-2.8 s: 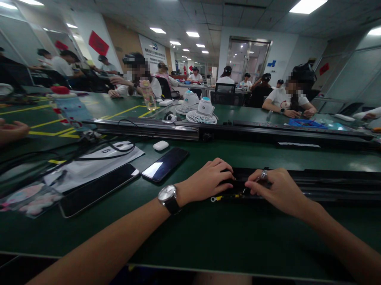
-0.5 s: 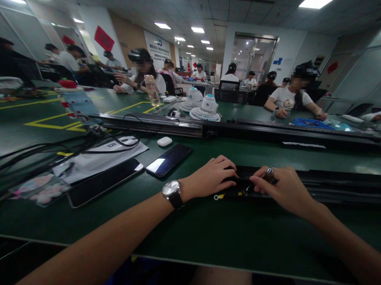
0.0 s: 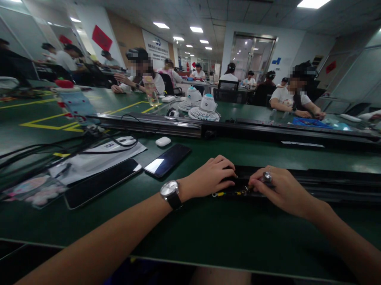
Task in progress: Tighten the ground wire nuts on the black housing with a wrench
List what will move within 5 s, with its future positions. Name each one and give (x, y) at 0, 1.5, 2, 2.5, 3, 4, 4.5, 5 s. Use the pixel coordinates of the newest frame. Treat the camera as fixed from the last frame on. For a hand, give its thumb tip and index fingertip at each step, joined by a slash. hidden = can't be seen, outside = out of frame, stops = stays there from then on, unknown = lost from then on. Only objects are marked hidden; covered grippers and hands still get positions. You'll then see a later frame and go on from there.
metal socket wrench: (257, 183) (259, 180) (262, 181) (259, 180) (261, 181) (264, 179) (258, 181) (261, 180)
right hand: (254, 183)/(250, 188) (251, 182)/(250, 186) (259, 182)/(256, 185) (252, 182)/(251, 186) (258, 181)/(254, 185) (261, 180)/(259, 185) (253, 182)/(252, 185) (258, 180)/(256, 184)

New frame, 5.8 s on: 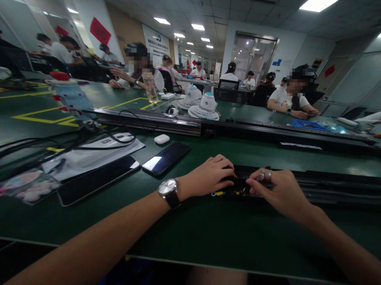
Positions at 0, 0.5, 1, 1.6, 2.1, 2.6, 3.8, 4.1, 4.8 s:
metal socket wrench: (254, 183) (260, 178) (257, 180) (258, 181) (257, 181) (258, 181) (264, 177) (260, 180) (258, 185)
right hand: (248, 183)/(248, 185) (255, 177)/(255, 181) (251, 180)/(253, 183) (256, 178)/(254, 184) (251, 181)/(252, 185) (258, 178)/(254, 183) (259, 173)/(259, 178) (255, 179)/(256, 183) (256, 184)/(254, 188)

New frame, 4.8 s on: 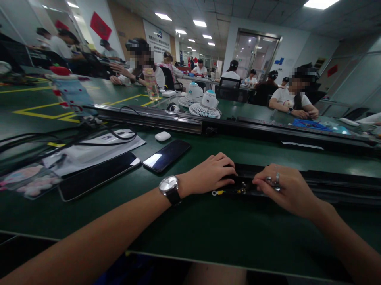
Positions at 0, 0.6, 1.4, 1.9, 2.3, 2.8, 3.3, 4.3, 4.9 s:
metal socket wrench: (258, 184) (261, 178) (258, 181) (261, 179) (256, 180) (263, 179) (262, 176) (255, 182) (267, 173)
right hand: (257, 183)/(254, 186) (256, 176)/(258, 180) (260, 181)/(257, 184) (255, 177)/(258, 180) (253, 179)/(254, 182) (262, 176)/(262, 180) (261, 168)/(263, 173) (252, 181)/(255, 181) (263, 166)/(263, 172)

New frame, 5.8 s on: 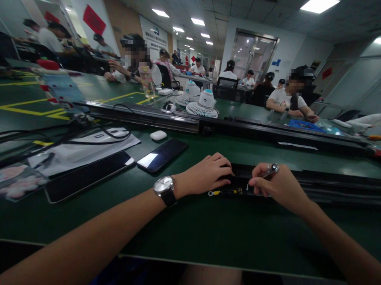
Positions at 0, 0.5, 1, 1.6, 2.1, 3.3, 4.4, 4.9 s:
metal socket wrench: (262, 177) (258, 176) (253, 179) (254, 179) (259, 173) (257, 180) (258, 181) (261, 176)
right hand: (246, 179)/(253, 184) (241, 177)/(253, 184) (235, 182)/(249, 187) (243, 176)/(245, 181) (249, 166)/(253, 177) (252, 184)/(248, 186) (254, 183)/(251, 187) (255, 177)/(255, 182)

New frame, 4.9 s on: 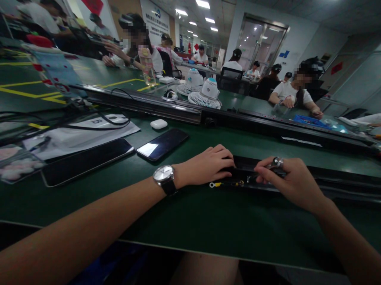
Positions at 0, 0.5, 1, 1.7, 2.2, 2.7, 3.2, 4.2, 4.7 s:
metal socket wrench: (264, 169) (258, 174) (264, 170) (272, 169) (259, 172) (262, 174) (262, 169) (258, 177) (268, 170)
right hand: (257, 170)/(256, 175) (253, 175)/(251, 180) (258, 169)/(257, 175) (267, 167)/(263, 172) (254, 171)/(255, 176) (259, 174)/(257, 178) (255, 167)/(257, 172) (253, 175)/(252, 181) (267, 165)/(263, 172)

